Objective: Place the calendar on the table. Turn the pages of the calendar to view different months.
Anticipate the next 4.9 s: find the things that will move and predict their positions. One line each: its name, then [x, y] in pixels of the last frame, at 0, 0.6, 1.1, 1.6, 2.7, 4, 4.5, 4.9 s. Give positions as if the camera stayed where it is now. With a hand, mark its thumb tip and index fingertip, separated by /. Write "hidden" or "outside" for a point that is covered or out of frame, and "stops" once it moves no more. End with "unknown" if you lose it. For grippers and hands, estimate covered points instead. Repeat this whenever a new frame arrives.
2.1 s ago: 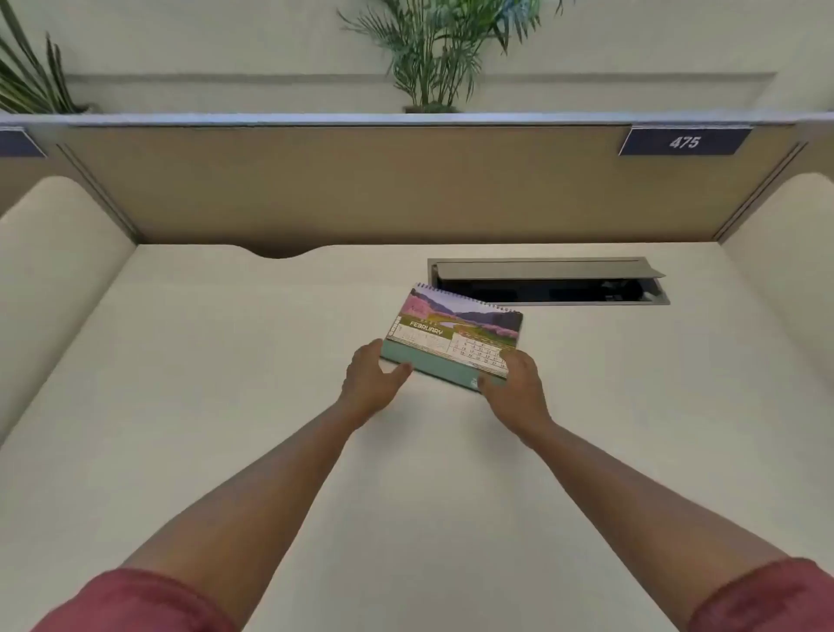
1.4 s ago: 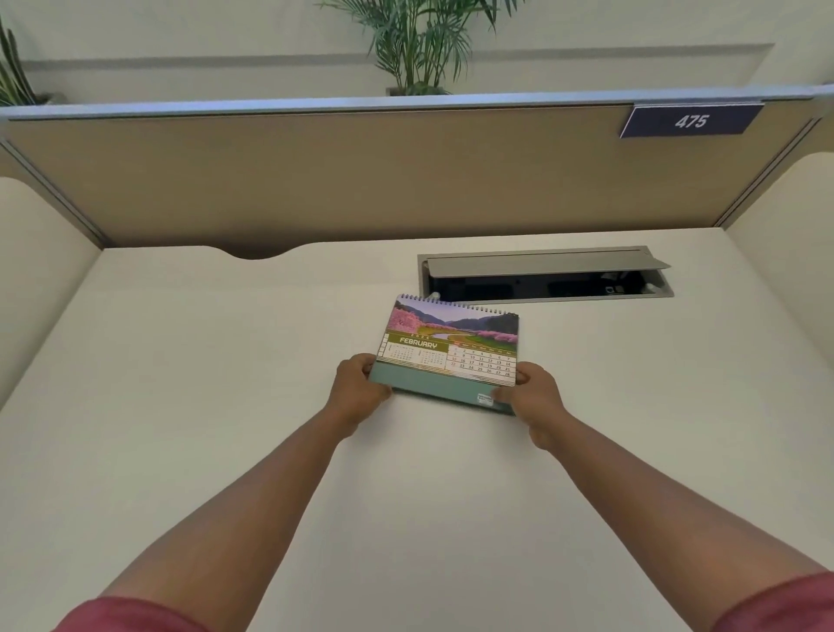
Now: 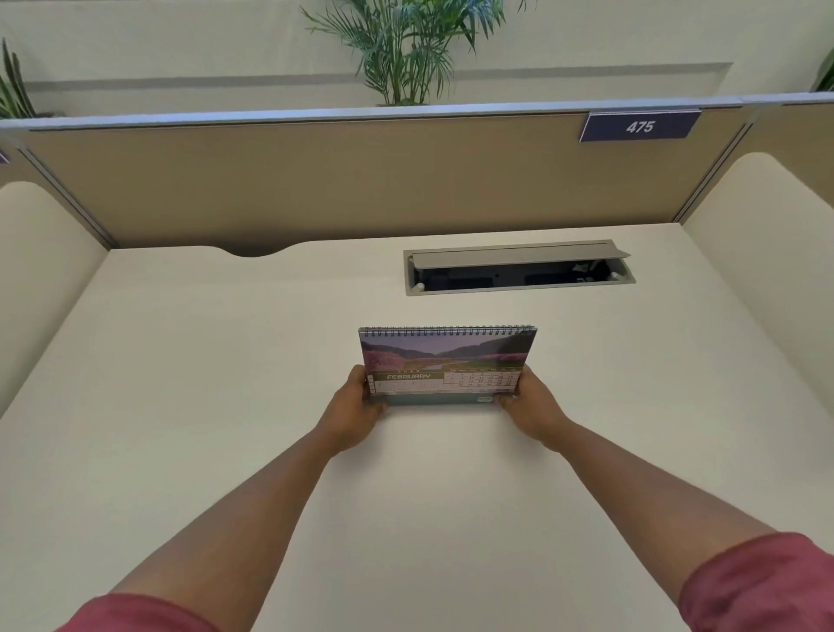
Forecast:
left hand: [379, 407]/[379, 374] [372, 419]/[378, 398] [377, 414]/[374, 383] [380, 413]/[379, 378] [377, 400]/[370, 394] [374, 383]/[370, 392] [367, 366]/[344, 331] [370, 302]/[370, 326]
right hand: [501, 398]/[494, 368] [510, 415]/[500, 388] [504, 410]/[495, 372] [495, 407]/[498, 374] [496, 400]/[502, 372] [507, 372]/[513, 391] [532, 350]/[505, 356] [530, 328]/[509, 306]

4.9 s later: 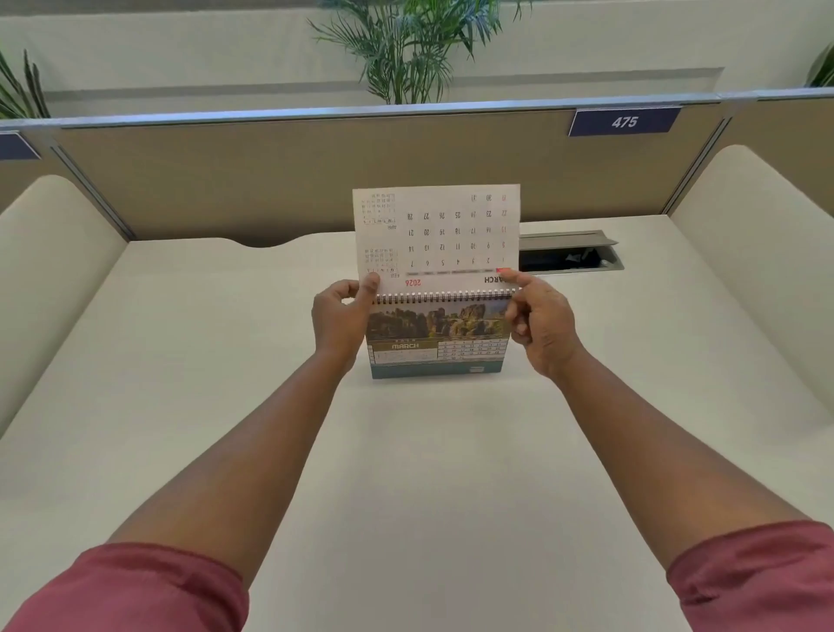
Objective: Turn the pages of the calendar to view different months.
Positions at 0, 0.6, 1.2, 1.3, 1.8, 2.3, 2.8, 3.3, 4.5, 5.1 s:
left hand: [373, 275]/[373, 298] [365, 279]/[376, 315] [354, 351]/[354, 334] [365, 358]/[345, 312] [377, 331]/[370, 298] [367, 279]/[364, 295] [367, 280]/[363, 320] [363, 361]/[376, 355] [375, 359]/[366, 362] [373, 355]/[362, 358]
right hand: [519, 298]/[500, 279] [502, 357]/[505, 373] [502, 348]/[491, 355] [503, 347]/[492, 353] [517, 333]/[518, 325] [500, 337]/[500, 341] [502, 338]/[499, 341] [506, 363]/[498, 358] [511, 363]/[507, 345] [515, 362]/[501, 349]

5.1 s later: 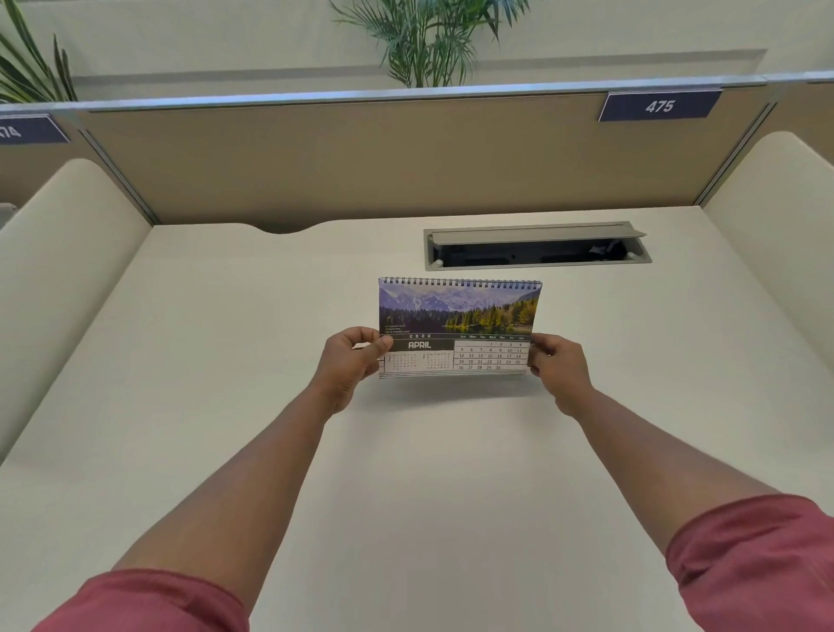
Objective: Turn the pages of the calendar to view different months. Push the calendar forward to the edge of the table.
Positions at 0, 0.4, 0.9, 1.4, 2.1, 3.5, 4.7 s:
left hand: [390, 344]/[380, 347] [370, 326]/[400, 325] [397, 270]/[402, 288] [394, 277]/[392, 314] [386, 342]/[394, 339] [380, 328]/[401, 327] [367, 307]/[382, 324]

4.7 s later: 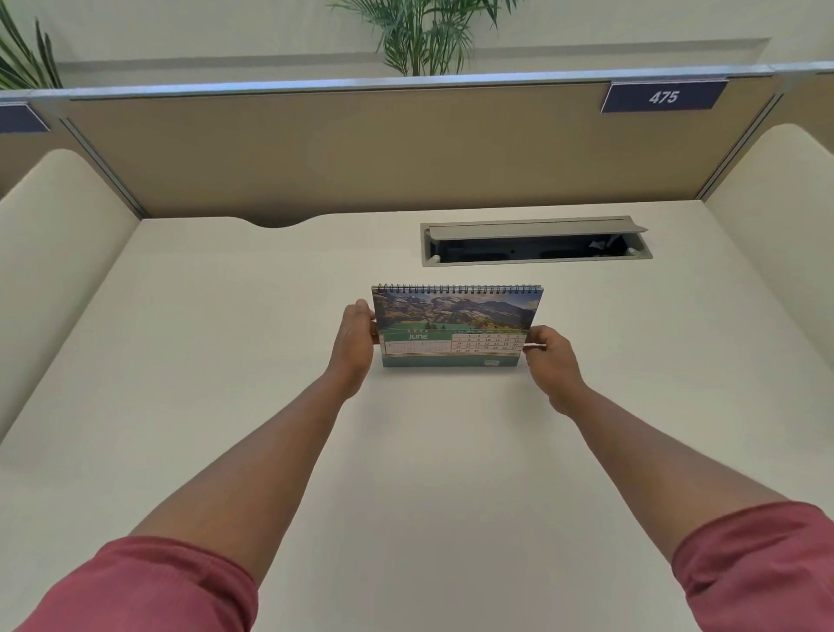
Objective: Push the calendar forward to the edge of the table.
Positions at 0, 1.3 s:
spiral-bound desk calendar: [455, 326] [449, 278]
left hand: [362, 306]/[378, 323] [379, 287]/[405, 291]
right hand: [536, 356]/[518, 340] [505, 313]/[493, 288]

